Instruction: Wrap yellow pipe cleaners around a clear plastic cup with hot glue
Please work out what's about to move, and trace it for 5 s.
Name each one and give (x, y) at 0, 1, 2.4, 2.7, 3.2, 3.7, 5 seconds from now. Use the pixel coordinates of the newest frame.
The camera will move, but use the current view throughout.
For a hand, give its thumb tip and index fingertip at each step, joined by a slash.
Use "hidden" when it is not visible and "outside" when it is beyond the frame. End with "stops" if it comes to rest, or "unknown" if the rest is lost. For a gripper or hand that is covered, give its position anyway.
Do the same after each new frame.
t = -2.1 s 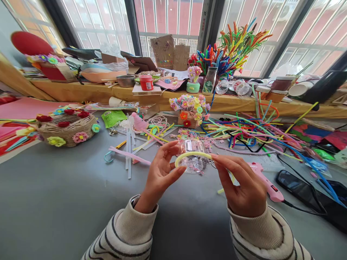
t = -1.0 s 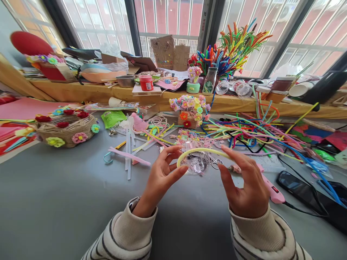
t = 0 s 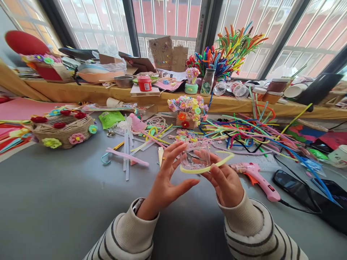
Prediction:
clear plastic cup: (196, 157) (194, 159) (184, 151) (185, 153) (195, 164) (195, 173) (195, 171)
yellow pipe cleaner: (211, 168) (210, 170) (210, 160) (213, 148) (211, 151) (211, 154) (213, 149)
left hand: (196, 182)/(187, 147) (188, 172)/(199, 153) (174, 156)/(190, 149) (173, 154)/(196, 156) (178, 166)/(184, 149) (185, 177)/(188, 153) (183, 172)/(185, 149)
right hand: (212, 167)/(205, 153) (210, 169)/(206, 153) (217, 163)/(210, 153) (198, 171)/(203, 148) (202, 170)/(201, 153) (199, 180)/(197, 161) (208, 171)/(204, 154)

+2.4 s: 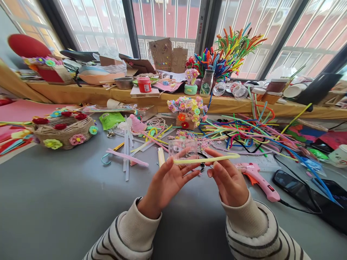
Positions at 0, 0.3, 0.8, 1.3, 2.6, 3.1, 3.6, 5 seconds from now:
clear plastic cup: (183, 151) (185, 153) (194, 164) (194, 173) (194, 171) (188, 161) (187, 160) (194, 167)
yellow pipe cleaner: (209, 160) (212, 148) (210, 151) (210, 153) (212, 149) (202, 136) (201, 135) (207, 147)
pink hot glue gun: (257, 177) (257, 177) (257, 177) (257, 177) (257, 177) (255, 176) (252, 172) (234, 149)
left hand: (173, 156)/(189, 149) (172, 154)/(195, 156) (177, 166)/(184, 149) (184, 177)/(187, 153) (182, 172)/(184, 149) (180, 163)/(177, 143) (178, 161)/(175, 143) (188, 169)/(185, 149)
right hand: (215, 163)/(209, 153) (197, 171)/(203, 148) (201, 169)/(201, 153) (198, 179)/(196, 161) (207, 170)/(203, 153) (257, 184)/(260, 178) (249, 177)/(258, 173) (230, 159)/(239, 151)

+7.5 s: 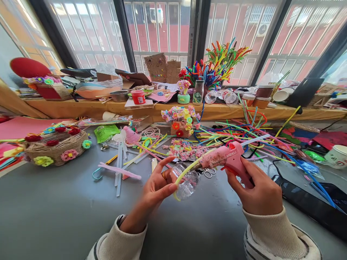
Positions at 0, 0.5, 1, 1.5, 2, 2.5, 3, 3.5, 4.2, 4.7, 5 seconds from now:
clear plastic cup: (185, 181) (185, 182) (184, 182) (185, 182) (184, 182) (185, 182) (182, 181) (168, 173) (176, 189) (174, 189) (173, 189)
yellow pipe cleaner: (197, 161) (198, 162) (198, 161) (198, 161) (198, 162) (197, 164) (198, 156) (184, 141) (193, 163) (188, 167) (188, 169)
pink hot glue gun: (230, 157) (232, 158) (233, 158) (234, 158) (236, 158) (236, 157) (257, 160) (253, 175) (259, 186) (269, 205) (269, 205)
left hand: (176, 185)/(174, 159) (176, 184)/(175, 158) (175, 185)/(174, 159) (176, 186)/(174, 158) (176, 185)/(174, 159) (178, 184)/(175, 158) (170, 181)/(170, 157) (150, 173)/(157, 151) (161, 188)/(169, 158) (157, 186)/(167, 157) (157, 185)/(166, 157)
right hand: (230, 170)/(237, 159) (231, 170)/(239, 159) (233, 170)/(240, 159) (235, 170)/(241, 159) (236, 170)/(241, 159) (234, 169)/(242, 157) (252, 171)/(266, 161) (249, 180)/(260, 176) (210, 167)/(204, 152) (216, 174)/(201, 166) (214, 178)/(201, 170)

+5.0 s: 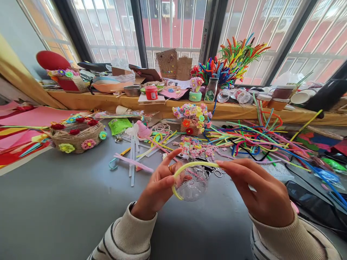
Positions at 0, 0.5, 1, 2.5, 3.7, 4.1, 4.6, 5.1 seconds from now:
clear plastic cup: (191, 182) (190, 181) (190, 180) (191, 179) (191, 175) stops
yellow pipe cleaner: (205, 164) (204, 163) (204, 163) (208, 167) (208, 171) (208, 172) (208, 177) (209, 177)
left hand: (176, 177)/(182, 151) (176, 177)/(181, 151) (174, 176)/(180, 151) (175, 177)/(181, 150) (174, 169)/(177, 146) (173, 168)/(176, 146) (172, 174)/(178, 146) (173, 172)/(177, 146)
right hand: (231, 176)/(218, 166) (229, 175)/(215, 165) (227, 177)/(214, 168) (223, 183)/(212, 168) (218, 186)/(207, 167) (215, 186)/(206, 166) (213, 192)/(205, 172) (213, 189)/(206, 168)

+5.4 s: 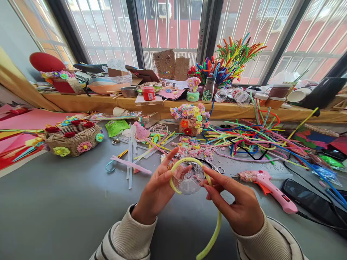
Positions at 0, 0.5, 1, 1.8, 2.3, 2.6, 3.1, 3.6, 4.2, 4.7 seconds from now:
clear plastic cup: (188, 176) (188, 176) (188, 176) (188, 176) (189, 177) (190, 178) (194, 183) (197, 177) (199, 172) (198, 173)
yellow pipe cleaner: (208, 177) (207, 176) (207, 176) (207, 176) (207, 172) (210, 168) (212, 177) (213, 174) (216, 170) (215, 167)
left hand: (171, 173)/(175, 147) (171, 172)/(174, 147) (172, 172)/(174, 147) (171, 171)/(174, 147) (172, 173)/(177, 149) (174, 173)/(177, 151) (182, 188)/(185, 156) (182, 180)/(185, 157) (183, 174)/(185, 156) (175, 160)/(180, 157)
right hand: (210, 189)/(203, 169) (211, 188)/(204, 169) (211, 188)/(203, 169) (210, 188)/(203, 169) (211, 187)/(204, 168) (208, 187)/(205, 168) (207, 197)/(203, 163) (208, 192)/(206, 165) (211, 186)/(210, 161) (210, 182)/(207, 162)

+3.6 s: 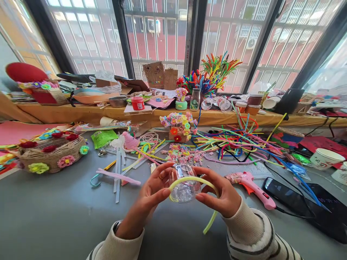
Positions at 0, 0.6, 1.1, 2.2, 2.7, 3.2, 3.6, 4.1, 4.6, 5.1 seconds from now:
clear plastic cup: (183, 183) (185, 179) (186, 179) (178, 169) (177, 168) (177, 168) (177, 164) (185, 169) stops
yellow pipe cleaner: (198, 179) (202, 175) (201, 172) (191, 159) (189, 158) (190, 157) (190, 163) (196, 175) stops
left hand: (168, 188)/(173, 165) (170, 182)/(173, 164) (163, 169)/(169, 165) (171, 172)/(168, 164) (171, 172)/(167, 164) (170, 173)/(166, 163) (174, 182)/(166, 163) (179, 187)/(173, 165) (174, 178)/(177, 164) (177, 179)/(177, 164)
right hand: (195, 197)/(193, 171) (197, 191)/(196, 167) (197, 187)/(195, 168) unknown

